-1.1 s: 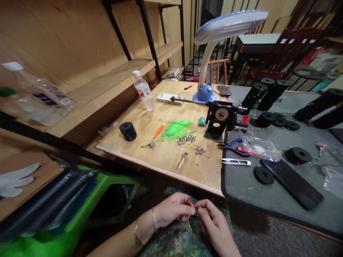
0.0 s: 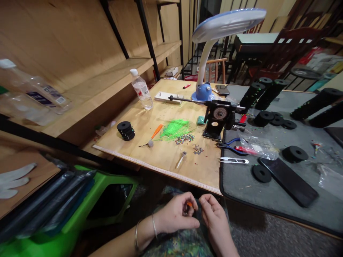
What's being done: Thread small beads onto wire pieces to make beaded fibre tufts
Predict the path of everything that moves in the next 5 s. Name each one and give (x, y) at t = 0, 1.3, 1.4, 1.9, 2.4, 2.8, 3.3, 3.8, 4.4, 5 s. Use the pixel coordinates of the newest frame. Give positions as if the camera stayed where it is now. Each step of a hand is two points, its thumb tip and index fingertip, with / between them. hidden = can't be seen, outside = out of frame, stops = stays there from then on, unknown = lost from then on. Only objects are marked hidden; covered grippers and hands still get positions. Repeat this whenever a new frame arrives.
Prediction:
orange-tipped wire bead threader: (189, 205) (184, 188) (184, 187) (164, 144) (175, 145) stops
grey-tipped wire bead threader: (183, 156) (183, 156) (183, 156) (183, 156) (183, 156) (183, 156) (183, 156) (188, 172) (192, 202) (192, 202)
left hand: (198, 228)/(196, 210) (190, 191)/(188, 194) (189, 189)/(188, 192) (164, 148)/(164, 145) (196, 200)/(196, 190) (200, 196)/(197, 203) (185, 162)/(183, 154) (189, 175)/(188, 169) (198, 207)/(193, 203) (198, 204)/(194, 203)
right hand: (202, 197)/(202, 203) (196, 211)/(199, 216) (197, 211)/(200, 217) (199, 202)/(202, 211) (202, 200)/(203, 210) (197, 203)/(194, 190) (204, 191)/(204, 201) (209, 191)/(206, 198) (199, 200)/(198, 206) (201, 199)/(200, 204)

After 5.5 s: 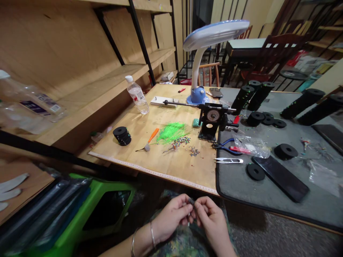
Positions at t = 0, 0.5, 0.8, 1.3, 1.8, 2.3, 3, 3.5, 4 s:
grey-tipped wire bead threader: (191, 204) (191, 202) (190, 202) (191, 203) (189, 200) (186, 197) (187, 199) (189, 203) (188, 204)
left hand: (196, 204)/(192, 209) (196, 204)/(191, 205) (195, 205)/(190, 206) (196, 206)/(192, 207) (195, 202)/(190, 205) (190, 199)/(188, 201) (191, 203)/(190, 204) (190, 206)/(191, 207) (192, 208)/(191, 209)
right hand: (194, 201)/(195, 208) (196, 202)/(195, 210) (195, 201)/(195, 209) (194, 201)/(195, 207) (194, 200)/(195, 208) (189, 209)/(192, 218) (188, 208)/(192, 218) (193, 203)/(193, 208) (198, 199)/(198, 208)

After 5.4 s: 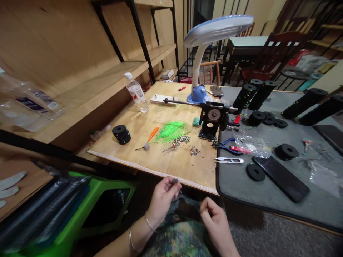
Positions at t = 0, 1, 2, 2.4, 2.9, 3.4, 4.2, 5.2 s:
grey-tipped wire bead threader: (176, 183) (185, 198) (188, 202) (188, 201) (189, 201) (186, 197) (183, 195) (186, 197)
left hand: (182, 184)/(179, 187) (192, 199)/(193, 205) (196, 205)/(187, 208) (195, 203)/(187, 207) (196, 203)/(188, 208) (193, 197)/(187, 202) (191, 194)/(187, 199) (195, 197)/(189, 200)
right hand: (201, 209)/(204, 215) (191, 202)/(189, 204) (192, 200)/(192, 206) (192, 198)/(192, 205) (192, 199)/(192, 206) (192, 200)/(193, 207) (192, 206)/(194, 216) (194, 198)/(193, 203)

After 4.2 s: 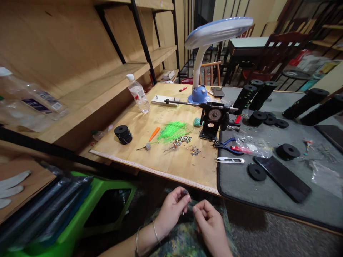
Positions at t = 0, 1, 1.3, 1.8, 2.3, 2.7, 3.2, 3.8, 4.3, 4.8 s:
left hand: (192, 194)/(188, 199) (196, 196)/(190, 200) (196, 196)/(190, 200) (193, 194)/(189, 198) (192, 194)/(186, 199) (192, 193)/(186, 198) (192, 194)/(187, 199) (192, 195)/(187, 200) (192, 199)/(190, 204) (194, 202)/(191, 207)
right hand: (193, 205)/(195, 216) (196, 198)/(194, 203) (196, 198)/(194, 203) (193, 201)/(192, 208) (194, 203)/(194, 212) (193, 205)/(193, 213) (193, 205)/(193, 214) (193, 205)/(194, 214) (194, 203)/(192, 208) (195, 199)/(194, 203)

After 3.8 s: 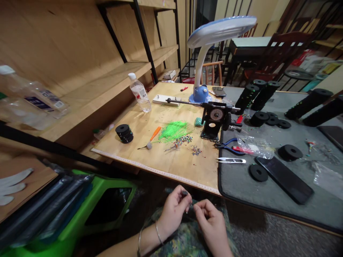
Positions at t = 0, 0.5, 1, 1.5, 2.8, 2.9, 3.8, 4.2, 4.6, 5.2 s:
grey-tipped wire bead threader: (184, 195) (186, 197) (189, 200) (189, 201) (186, 197) (185, 195) (181, 193) (179, 199) (181, 194) (187, 192)
left hand: (193, 195)/(188, 200) (193, 199)/(191, 203) (195, 202)/(192, 207) (199, 209)/(194, 203) (192, 199)/(194, 201) (190, 195)/(192, 199) (192, 194)/(193, 196) (194, 194)/(191, 199) (198, 192)/(194, 200) (200, 190)/(199, 198)
right hand: (194, 205)/(194, 214) (195, 203)/(193, 208) (196, 199)/(195, 203) (203, 196)/(201, 203) (195, 208)/(198, 214) (197, 210)/(199, 214) (204, 200)/(204, 208) (203, 202)/(203, 211) (202, 201)/(197, 203) (197, 194)/(198, 202)

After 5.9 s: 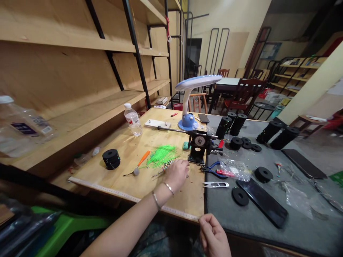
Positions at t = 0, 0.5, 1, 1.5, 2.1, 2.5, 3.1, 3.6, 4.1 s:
small metal swivel: hidden hidden (196, 166) (181, 220) (180, 221) (180, 220) (180, 221) (181, 225) (180, 226)
left hand: (187, 168)/(189, 167) (193, 164)/(192, 160) (191, 172)/(195, 172) (181, 216)/(181, 217) (180, 217)/(182, 218) (179, 216)/(182, 218) (180, 218)/(182, 219) (183, 222)/(185, 225) (182, 220)/(179, 224)
right hand: (202, 217)/(200, 226) (203, 217)/(201, 227) (203, 220)/(201, 229) (182, 236)/(180, 248) (179, 236)/(179, 249) (178, 235)/(178, 248) (178, 235)/(178, 247) (180, 228)/(179, 237) (181, 228)/(180, 238)

